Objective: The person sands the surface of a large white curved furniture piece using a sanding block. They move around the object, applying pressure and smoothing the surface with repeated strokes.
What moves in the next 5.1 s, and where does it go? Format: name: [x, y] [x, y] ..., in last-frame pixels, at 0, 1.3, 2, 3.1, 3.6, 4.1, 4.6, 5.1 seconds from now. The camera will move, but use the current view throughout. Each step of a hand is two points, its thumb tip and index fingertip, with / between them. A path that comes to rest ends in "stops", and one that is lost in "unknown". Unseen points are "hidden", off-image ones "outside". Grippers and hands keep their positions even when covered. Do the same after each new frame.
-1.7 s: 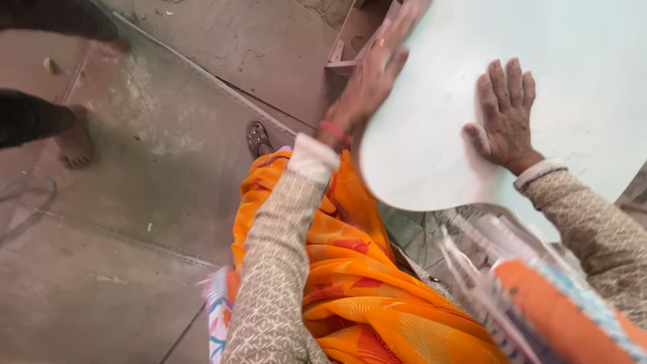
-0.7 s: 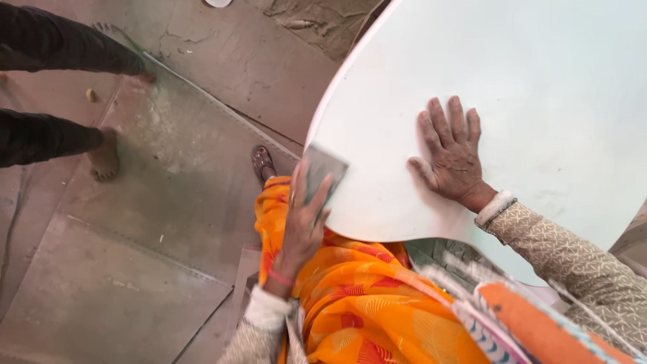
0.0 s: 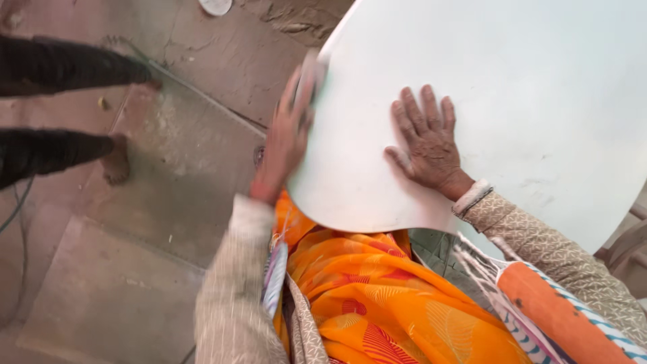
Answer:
grey sanding block: [311, 81] [303, 138] [329, 180] [320, 165] [344, 187] [287, 150] [301, 96] [364, 7]
left hand: [313, 112]/[315, 77] [334, 157]/[307, 141] [372, 162]/[330, 169] [362, 154]/[327, 155] [368, 178]/[343, 171] [302, 165]/[283, 140] [302, 116]/[304, 88] [341, 44]/[352, 18]
right hand: [386, 150]/[398, 102] [424, 99]/[437, 47] [397, 71]/[406, 21] [386, 89]/[389, 37] [383, 98]/[386, 45] [396, 107]/[400, 58] [412, 126]/[419, 78] [407, 144]/[415, 99]

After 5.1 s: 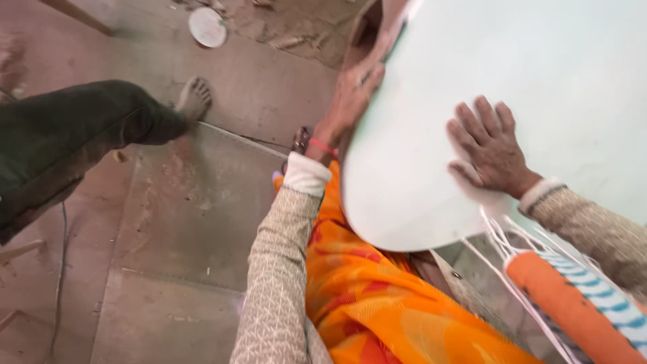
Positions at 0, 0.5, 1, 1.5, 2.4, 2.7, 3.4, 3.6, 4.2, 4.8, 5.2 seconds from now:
grey sanding block: [390, 42] [387, 50] [362, 104] [364, 86] outside [358, 103] [345, 147] [409, 24] outside outside [417, 0]
left hand: [373, 82]/[376, 52] [378, 69]/[383, 51] [358, 115]/[359, 94] [363, 92]/[364, 70] outside [350, 103]/[360, 89] [342, 159]/[342, 135] [387, 52]/[396, 27] [411, 6]/outside outside outside
right hand: [449, 162]/[450, 118] [442, 178]/[441, 137] [432, 186]/[430, 147] [429, 176]/[428, 137] [430, 186]/[429, 147] [428, 188]/[428, 149] [426, 186]/[424, 144] [428, 182]/[427, 139] [433, 88]/[466, 49] [426, 102]/[458, 61] [415, 127]/[445, 87]

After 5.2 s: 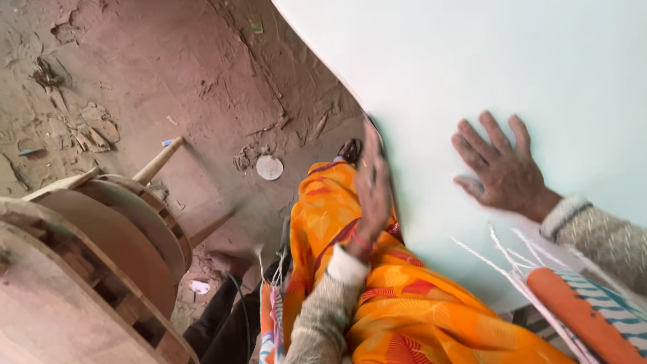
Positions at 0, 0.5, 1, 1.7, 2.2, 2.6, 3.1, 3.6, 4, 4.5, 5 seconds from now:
grey sanding block: [376, 140] [383, 155] [382, 148] [374, 126] [256, 35] [358, 128] [313, 46] [310, 32] [312, 43] [291, 13] [310, 43]
left hand: [374, 151]/[362, 118] [387, 170]/[375, 138] [381, 158]/[373, 126] [374, 136]/[362, 106] [263, 75]/[256, 57] [371, 163]/[352, 126] [332, 67]/[306, 35] [334, 62]/[308, 29] [328, 58]/[300, 24] [298, 21]/outside [313, 64]/[300, 28]
right hand: [457, 181]/[456, 138] [459, 188]/[458, 146] [463, 186]/[462, 144] [466, 191]/[466, 150] [401, 198]/[377, 179] unknown

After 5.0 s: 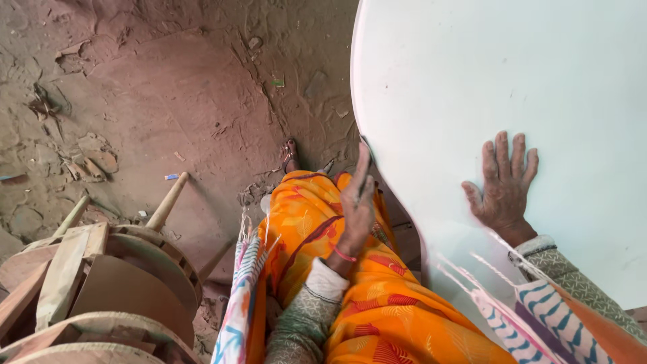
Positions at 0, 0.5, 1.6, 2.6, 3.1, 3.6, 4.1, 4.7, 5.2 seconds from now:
grey sanding block: [366, 157] [354, 125] [349, 79] outside outside outside outside outside outside
left hand: [366, 174]/[358, 143] [355, 142]/[353, 111] [350, 103]/[349, 61] outside outside outside outside outside outside
right hand: [464, 182]/[487, 144] [464, 184]/[488, 146] [445, 195]/[467, 158] [440, 160]/[463, 123] [433, 124]/[467, 85] [422, 131]/[455, 93] [419, 123]/[453, 82] [406, 103]/[438, 62] [480, 58]/[530, 28]

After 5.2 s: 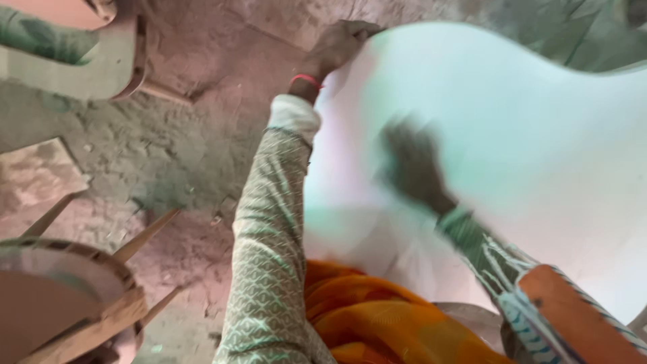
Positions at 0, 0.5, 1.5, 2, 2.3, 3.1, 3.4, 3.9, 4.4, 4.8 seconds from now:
grey sanding block: [370, 30] [210, 284] [181, 313] [189, 299] [197, 332] [210, 350] [212, 340] [214, 363] [223, 315] [234, 307]
left hand: [370, 29]/[375, 23] [191, 268]/[195, 255] [177, 308]/[174, 289] [186, 291]/[183, 273] [191, 329]/[188, 314] [200, 337]/[199, 322] [203, 333]/[201, 318] [204, 358]/[200, 344] [213, 326]/[206, 307] [220, 316]/[221, 300]
right hand: [383, 169]/[390, 129] [320, 66]/[325, 67] [301, 133]/[309, 128] [360, 265]/[341, 253] unknown

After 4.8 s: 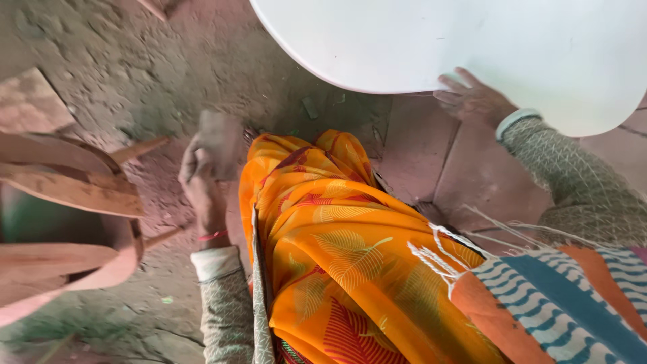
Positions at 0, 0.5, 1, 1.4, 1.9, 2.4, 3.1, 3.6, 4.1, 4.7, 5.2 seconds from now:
grey sanding block: [219, 144] [355, 95] [403, 168] [359, 136] [382, 115] [375, 109] [437, 107] [454, 106] [449, 102] [455, 102] [390, 109]
left hand: [205, 150]/[204, 135] [337, 75]/[343, 75] [330, 59]/[362, 40] outside outside outside [418, 0]/outside [427, 3]/outside outside outside [419, 8]/outside
right hand: [463, 106]/[437, 102] [364, 83]/[343, 73] [396, 163]/[401, 158] [341, 131]/[367, 139] [378, 101]/[393, 117] [369, 100]/[390, 112] [428, 107]/[432, 107] [445, 112]/[452, 110] [439, 99]/[454, 101] [442, 91]/[457, 103] [376, 99]/[389, 111]

